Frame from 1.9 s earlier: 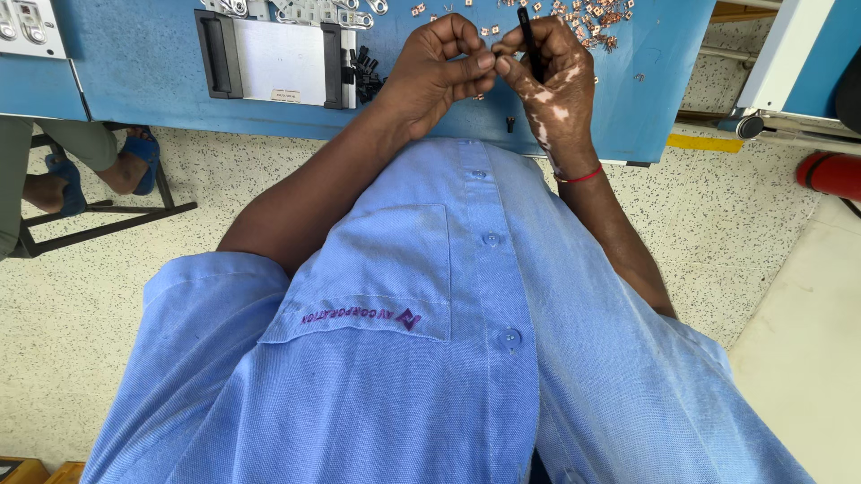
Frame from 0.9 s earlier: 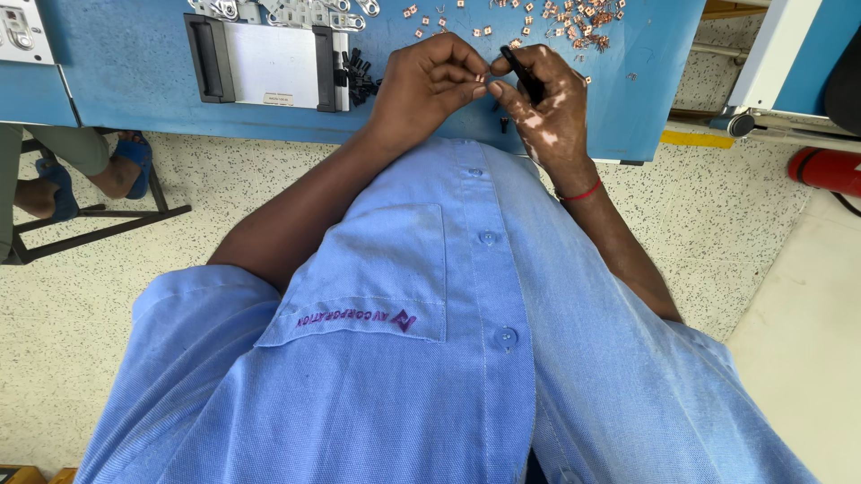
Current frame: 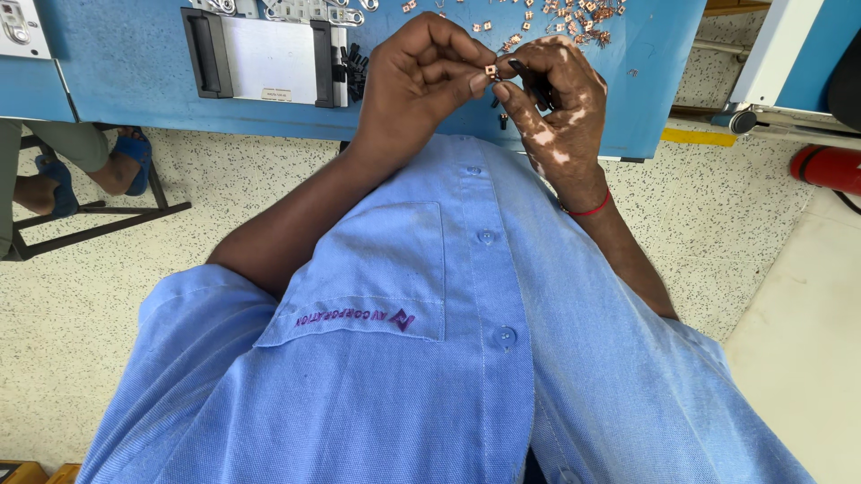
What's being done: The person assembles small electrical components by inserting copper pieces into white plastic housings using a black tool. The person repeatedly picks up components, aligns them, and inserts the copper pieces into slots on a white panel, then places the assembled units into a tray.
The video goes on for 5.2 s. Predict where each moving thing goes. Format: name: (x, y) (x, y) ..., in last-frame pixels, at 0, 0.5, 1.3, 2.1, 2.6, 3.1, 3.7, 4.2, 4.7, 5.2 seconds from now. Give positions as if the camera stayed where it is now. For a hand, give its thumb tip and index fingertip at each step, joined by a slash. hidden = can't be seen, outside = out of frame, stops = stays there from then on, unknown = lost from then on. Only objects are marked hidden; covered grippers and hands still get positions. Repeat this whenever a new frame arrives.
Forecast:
black tweezers tool: (531, 83) (556, 77) (554, 70) (500, 91) (487, 83) (507, 38) (480, 83) (481, 73) (500, 69) (492, 81)
small black plastic pin: (494, 77) (505, 100) (505, 100) (505, 100) (505, 100) (505, 100) hidden hidden hidden hidden
small black plastic pin: hidden hidden hidden (474, 100) (471, 119) stops
small black plastic pin: hidden hidden hidden hidden hidden hidden hidden hidden (434, 63) (468, 81)
left hand: (481, 75)/(474, 53) (492, 73)/(488, 57) (403, 78)/(406, 65) (467, 99)/(460, 95) (385, 90)/(396, 82) (418, 78)/(423, 68) (452, 105)/(453, 93) (377, 89)/(385, 84) (427, 59)/(428, 54) (463, 85)/(455, 78)
right hand: (490, 86)/(505, 66) (523, 89)/(541, 85) (527, 83)/(535, 79) (471, 109)/(481, 95) (477, 97)/(477, 74) (489, 53)/(499, 43) (455, 129)/(469, 94) (480, 81)/(478, 68) (501, 82)/(508, 74) (465, 87)/(476, 60)

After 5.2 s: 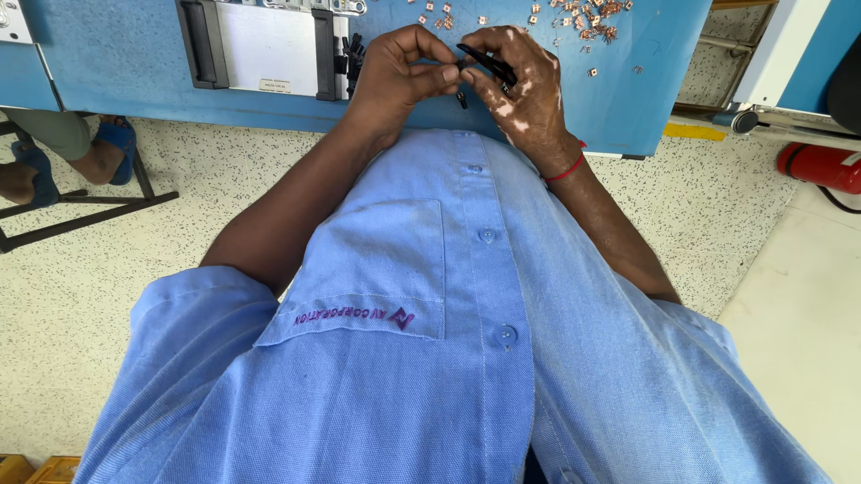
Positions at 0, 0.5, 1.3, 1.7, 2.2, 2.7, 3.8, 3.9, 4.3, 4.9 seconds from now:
black tweezers tool: (486, 63) (475, 68) (472, 24) (474, 31) (469, 36) (463, 20) (475, 45) (478, 45) (468, 48) (449, 31)
small black plastic pin: (461, 65) (467, 74) (474, 87) stops
small black plastic pin: hidden hidden hidden (415, 47) (444, 54) (458, 76) stops
left hand: (456, 68)/(447, 61) (384, 42)/(383, 34) (364, 46)/(370, 45) (413, 54)/(410, 40) (440, 63)/(430, 46) (369, 58)/(372, 54) (442, 53)/(441, 53) (443, 52)/(444, 55) (384, 70)/(389, 53) (366, 66)/(371, 62)
right hand: (459, 70)/(469, 41) (486, 76)/(488, 54) (487, 39)/(490, 23) (454, 54)/(461, 41) (449, 59)/(453, 51) (461, 43)/(473, 18) (455, 65)/(466, 47) (452, 63)/(463, 47) (468, 59)/(475, 48) (455, 43)/(468, 31)

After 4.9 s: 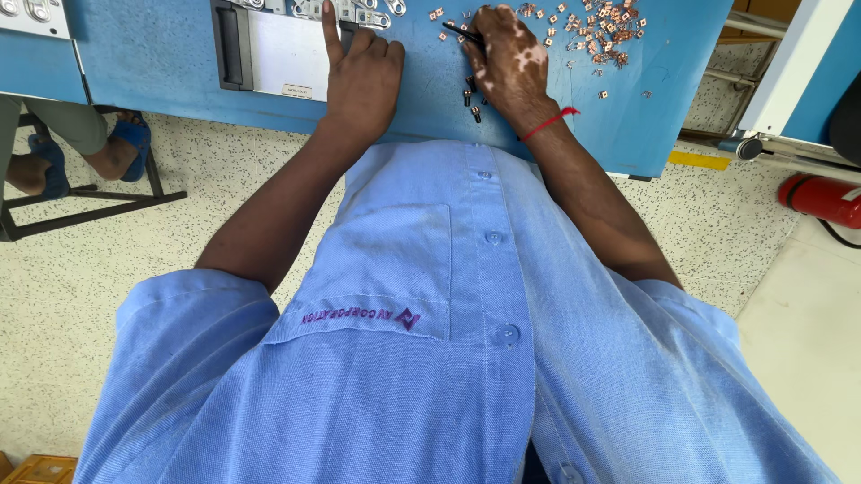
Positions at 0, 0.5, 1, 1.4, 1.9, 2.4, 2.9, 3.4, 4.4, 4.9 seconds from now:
black tweezers tool: (464, 35) (501, 43) (479, 65) (480, 61) (455, 75) (470, 47) (491, 45) (474, 26) (495, 46) (490, 58)
small black plastic pin: hidden hidden hidden hidden hidden (425, 67) (452, 71) hidden hidden hidden
left hand: (381, 67)/(386, 64) (393, 57)/(400, 53) (441, 57)/(436, 48) (446, 55)/(435, 53) (384, 86)/(389, 83) (419, 69)/(428, 55) (450, 81)/(437, 63) (393, 77)/(386, 84) (447, 55)/(447, 58) (454, 61)/(450, 67)
right hand: (470, 47)/(482, 36) (485, 52)/(491, 46) (457, 65)/(465, 38) (453, 69)/(468, 38) (452, 78)/(462, 59) (461, 59)/(468, 48) (454, 72)/(467, 54) (479, 43)/(486, 24) (455, 71)/(479, 32) (458, 78)/(479, 47)

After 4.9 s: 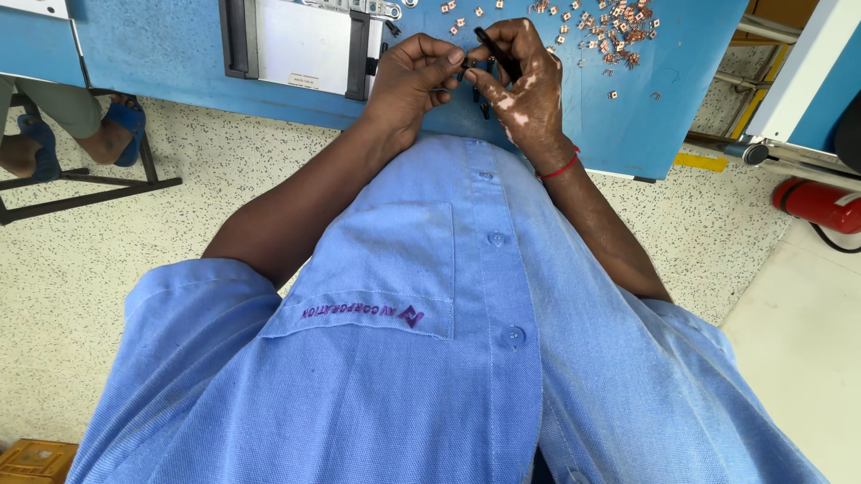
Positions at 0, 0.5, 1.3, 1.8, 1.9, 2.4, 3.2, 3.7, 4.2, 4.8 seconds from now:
black tweezers tool: (496, 52) (483, 67) (468, 11) (479, 60) (482, 59) (463, 81) (468, 33) (486, 25) (475, 71) (461, 50)
small black plastic pin: hidden hidden hidden hidden hidden hidden hidden (423, 52) (452, 83) hidden
left hand: (460, 55)/(455, 61) (457, 79)/(455, 77) (385, 85)/(395, 85) (434, 70)/(439, 58) (434, 71)/(437, 64) (434, 71)/(433, 77) (384, 45)/(391, 42) (419, 59)/(411, 52) (451, 91)/(443, 84) (394, 75)/(393, 63)
right hand: (464, 73)/(485, 42) (469, 73)/(479, 54) (486, 23)/(487, 9) (462, 71)/(473, 65) (462, 68)/(477, 63) (446, 90)/(457, 73) (477, 43)/(481, 32) (480, 31)/(484, 7) (456, 91)/(470, 59) (481, 58)/(476, 37)

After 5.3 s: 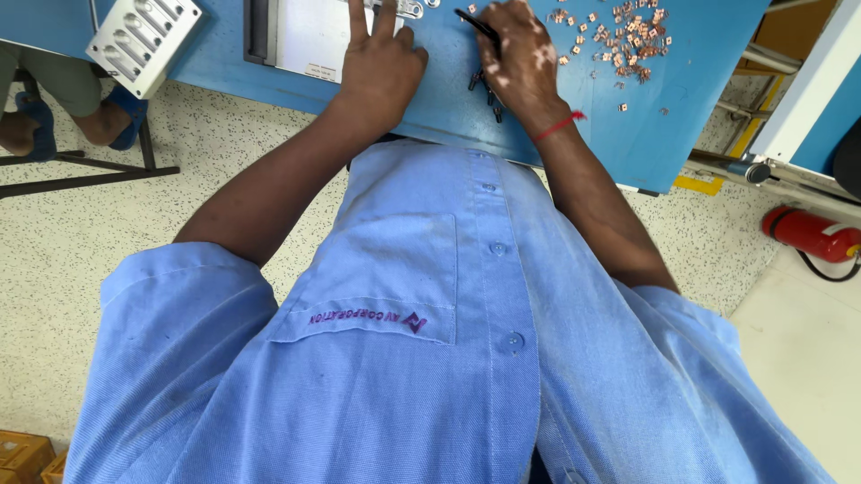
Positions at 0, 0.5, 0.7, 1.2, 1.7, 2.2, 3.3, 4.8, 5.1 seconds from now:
black tweezers tool: (478, 26) (511, 52) (497, 92) (460, 187) (479, 220) (484, 229) (451, 212) (474, 43) (478, 43)
left hand: (399, 69)/(404, 62) (411, 81)/(407, 81) (399, 115)/(409, 112) (433, 199)/(430, 185) (455, 228)/(461, 216) (454, 239)/(458, 226) (394, 234)/(399, 228) (433, 98)/(449, 95) (439, 102)/(448, 92)
right hand: (487, 34)/(486, 29) (496, 60)/(505, 60) (480, 96)/(492, 109) (445, 199)/(452, 183) (464, 234)/(469, 217) (468, 241)/(472, 224) (448, 220)/(452, 205) (479, 56)/(479, 35) (480, 56)/(489, 41)

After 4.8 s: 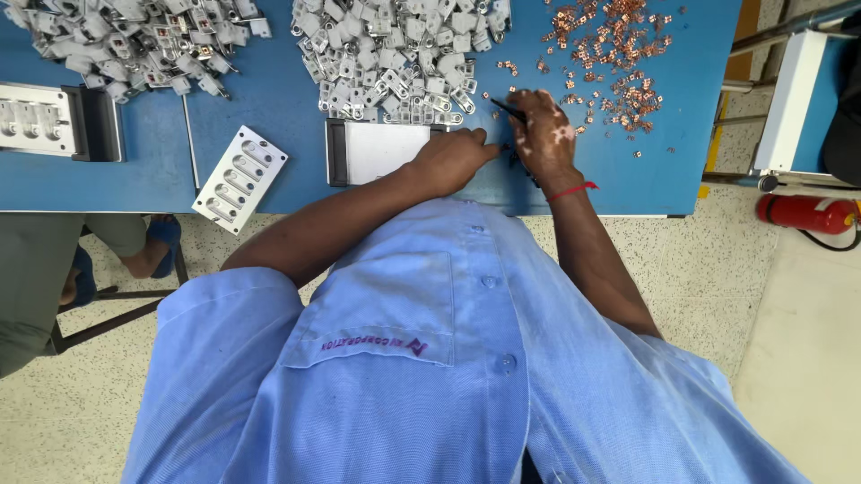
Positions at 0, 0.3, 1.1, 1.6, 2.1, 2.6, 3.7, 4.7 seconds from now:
black tweezers tool: (509, 110) (510, 110) (517, 124) (514, 97) (525, 84) (522, 97) (507, 80) (500, 105)
small black plastic pin: hidden (488, 157) (495, 118) hidden hidden hidden hidden hidden
left hand: (478, 161)/(490, 155) (486, 164)/(493, 154) (488, 124)/(482, 114) (463, 141)/(471, 138) (477, 122)/(477, 114) (465, 119)/(465, 107) (442, 151)/(459, 142) (467, 120)/(460, 109)
right hand: (513, 120)/(512, 104) (513, 120)/(520, 107) (497, 124)/(511, 106) (515, 107)/(525, 94) (532, 98)/(543, 89) (499, 114)/(512, 109) (507, 89)/(511, 76) (476, 125)/(480, 114)

